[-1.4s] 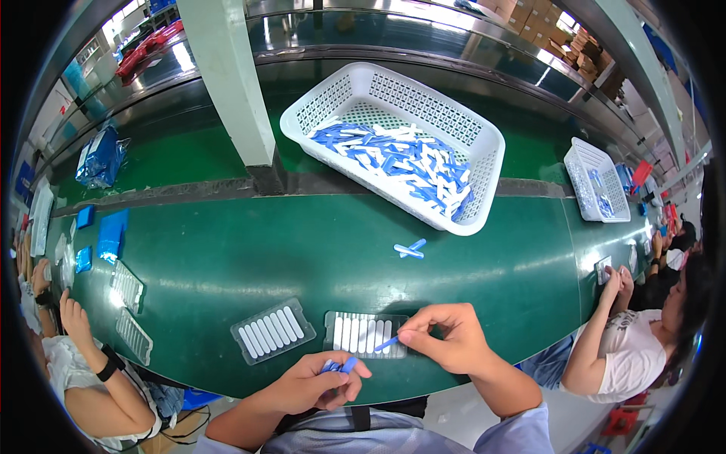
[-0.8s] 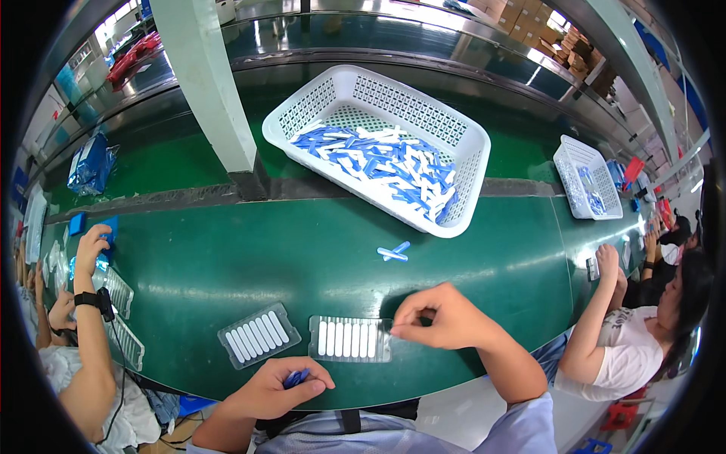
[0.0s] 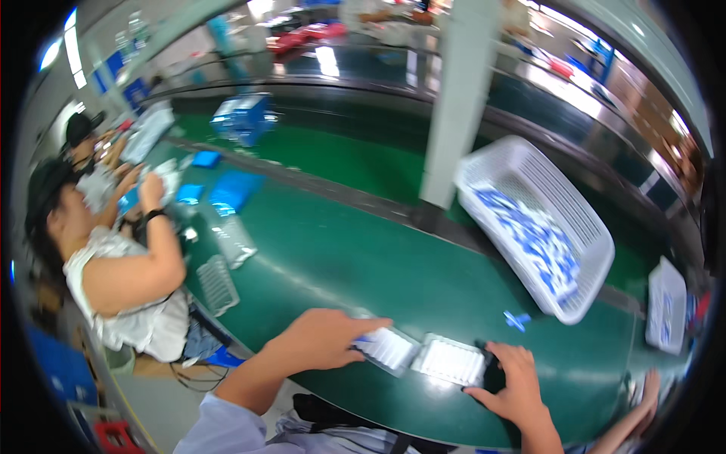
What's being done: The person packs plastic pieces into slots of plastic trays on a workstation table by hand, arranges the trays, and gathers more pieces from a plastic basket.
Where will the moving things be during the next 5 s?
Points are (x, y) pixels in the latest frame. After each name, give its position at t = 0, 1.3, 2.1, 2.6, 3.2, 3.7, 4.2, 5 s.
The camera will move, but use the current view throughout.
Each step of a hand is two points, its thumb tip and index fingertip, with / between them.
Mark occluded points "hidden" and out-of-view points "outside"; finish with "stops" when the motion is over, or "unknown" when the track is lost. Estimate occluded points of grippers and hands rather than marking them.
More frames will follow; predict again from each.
clear plastic slotted tray: (386, 346) (294, 291) (235, 274) stops
clear plastic slotted tray: (451, 361) (363, 315) (290, 287) stops
clear plastic slotted tray: (218, 284) (246, 342) (315, 347) (424, 358) (479, 343) (479, 343) (484, 337) (484, 337)
clear plastic slotted tray: (234, 241) (234, 241) (234, 241) (227, 232) (419, 334) (415, 331) (405, 327) (405, 327)
bunch of blue and white plastic pieces: (362, 338) (272, 379) hidden hidden hidden (365, 346) (366, 365) (345, 358)
left hand: (364, 358)/(384, 321) (293, 377)/(274, 346) (224, 260)/(221, 245) (213, 241)/(228, 216) (394, 344)/(406, 318) (377, 346)/(402, 340) (380, 372)/(401, 371) (353, 348)/(382, 348)
right hand: (466, 394)/(484, 350) (394, 346)/(403, 299) (336, 377)/(352, 325) (446, 385)/(456, 342) (493, 370)/(508, 328) (462, 375)/(478, 344) (388, 365)/(392, 356) (386, 346)/(388, 326)

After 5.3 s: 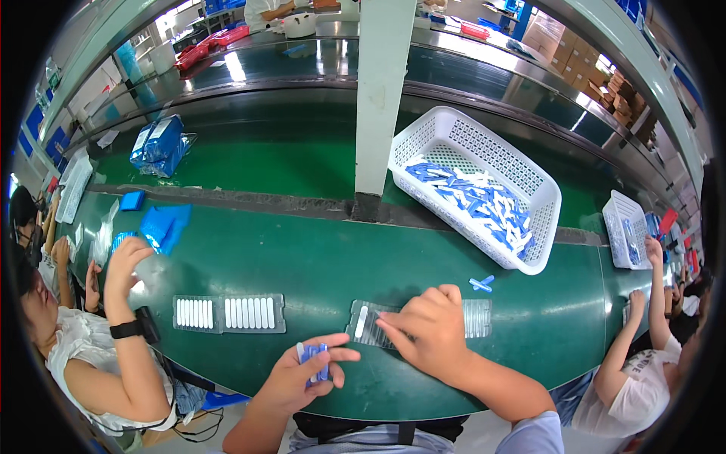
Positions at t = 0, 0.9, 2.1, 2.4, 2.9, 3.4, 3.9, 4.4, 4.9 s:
bunch of blue and white plastic pieces: (314, 361) (323, 361) (326, 361) (342, 366) (329, 367) (355, 379) (340, 365) (345, 365) (353, 366)
left hand: (328, 356)/(345, 338) (337, 366)/(355, 340) (340, 368)/(359, 346) (359, 375)/(381, 355) (339, 371)/(364, 350) (366, 379)/(396, 372) (354, 370)/(375, 355) (356, 367)/(376, 340) (368, 370)/(390, 362)
right hand: (383, 331)/(384, 322) (390, 353)/(386, 333) (382, 322)/(382, 301) (391, 337)/(390, 333) (402, 329)/(402, 323) (377, 364)/(373, 353) (420, 316)/(416, 317) (397, 342)/(395, 313) (416, 367)/(404, 366)

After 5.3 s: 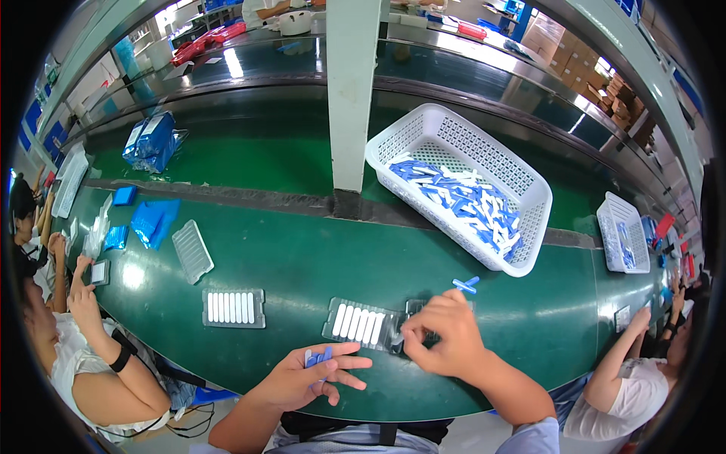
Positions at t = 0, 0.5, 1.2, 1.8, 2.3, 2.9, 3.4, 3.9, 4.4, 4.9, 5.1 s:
clear plastic slotted tray: (234, 308) (234, 308) (234, 308) (226, 310) (162, 305) (171, 300) stops
clear plastic slotted tray: (422, 312) (422, 312) (422, 312) (422, 312) (422, 312) (422, 312) (391, 342) stops
clear plastic slotted tray: (363, 325) (363, 325) (368, 327) (301, 310) (214, 313) stops
bunch of blue and white plastic pieces: (319, 361) (322, 371) (316, 360) (342, 401) (300, 385) (286, 383) (339, 371) (320, 375) (324, 380) (333, 384) (335, 382)
left hand: (334, 363)/(355, 346) (332, 372)/(362, 364) (333, 368)/(356, 357) (348, 407)/(374, 399) (305, 399)/(330, 389) (301, 393)/(325, 375) (349, 371)/(376, 358) (337, 379)/(362, 373) (337, 392)/(360, 361) (349, 390)/(365, 355) (351, 387)/(369, 385)
right hand: (411, 337)/(413, 335) (388, 324)/(387, 301) (393, 361)/(397, 347) (342, 336)/(337, 321) (237, 324)/(225, 289) (343, 308)/(336, 274) (396, 378)/(394, 342) (396, 350)/(399, 344) (378, 347)/(376, 322) (367, 391)/(367, 385) (384, 368)/(368, 358)

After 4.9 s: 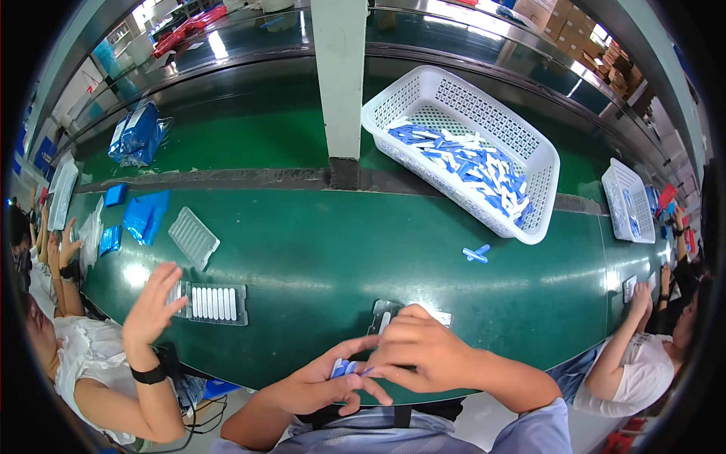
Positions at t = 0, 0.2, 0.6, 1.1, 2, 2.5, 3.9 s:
bunch of blue and white plastic pieces: (344, 369) (346, 366) (341, 359) (333, 352) (343, 353) (362, 352) (358, 355)
left hand: (361, 375)/(374, 335) (362, 371)/(381, 367) (362, 360)/(378, 349) (347, 348)/(367, 342) (360, 356)/(373, 326) (364, 347)/(380, 325) (364, 360)/(384, 336)
right hand: (380, 375)/(379, 369) (395, 349)/(378, 339) (391, 343)/(397, 337) (402, 325)/(391, 292) (401, 344)/(404, 342) (410, 327)/(403, 297) (394, 353)/(396, 344)

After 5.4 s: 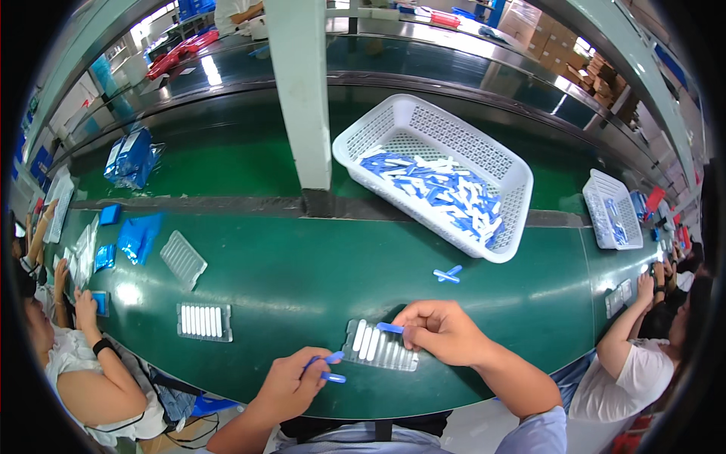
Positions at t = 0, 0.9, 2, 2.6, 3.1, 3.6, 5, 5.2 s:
bunch of blue and white plastic pieces: (326, 367) (329, 366) (341, 368) (357, 375) (301, 358) (321, 369) (362, 382) (342, 374)
left hand: (326, 362)/(336, 362) (327, 363)/(335, 355) (334, 359)/(346, 348) (346, 367)/(357, 354) (300, 341)/(316, 324) (323, 370)/(348, 351) (368, 385)/(392, 374) (350, 379)/(368, 372)
right hand: (407, 335)/(392, 328) (381, 380)/(386, 351) (386, 372)/(389, 351) (379, 385)/(378, 366) (404, 374)/(412, 373) (407, 376)/(420, 359) (385, 373)/(385, 366) (431, 344)/(438, 341)

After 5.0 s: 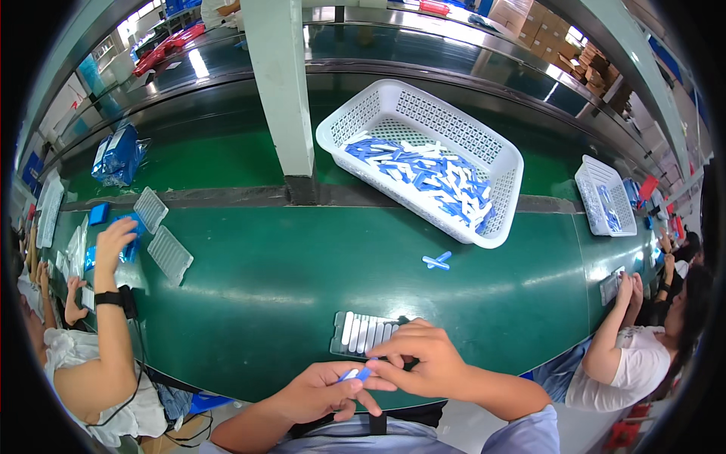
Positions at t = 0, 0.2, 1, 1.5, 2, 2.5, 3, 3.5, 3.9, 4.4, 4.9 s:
clear plastic slotted tray: (369, 334) (369, 334) (368, 339) (186, 319) (182, 313) stops
clear plastic slotted tray: (170, 254) (170, 254) (170, 254) (170, 254) (238, 255) (365, 295) (388, 307) (369, 309) (389, 296) stops
clear plastic slotted tray: (150, 210) (150, 210) (150, 210) (150, 210) (150, 210) (242, 238) (316, 302) (296, 301) stops
bunch of blue and white plastic pieces: (353, 375) (332, 368) (280, 373) (251, 373) (170, 299) (253, 264) (318, 326) (309, 310) (267, 272) (266, 277) (285, 288)
left hand: (358, 378)/(383, 366) (340, 372)/(359, 364) (342, 391)/(355, 365) (267, 365)/(264, 357) (178, 296)/(176, 284) (255, 268)/(252, 247) (340, 339)/(350, 313) (319, 322)/(341, 305) (276, 272)/(290, 256) (269, 274)/(289, 254) (292, 291)/(317, 277)
right hand: (374, 366)/(374, 358) (420, 334)/(428, 332) (402, 365)/(409, 323) (210, 336)/(198, 294) (266, 286)/(269, 275) (397, 322)/(407, 320) (409, 331)/(412, 316) (368, 322)/(359, 303) (325, 269)/(323, 264) (320, 327)/(305, 311) (300, 281)/(302, 277)

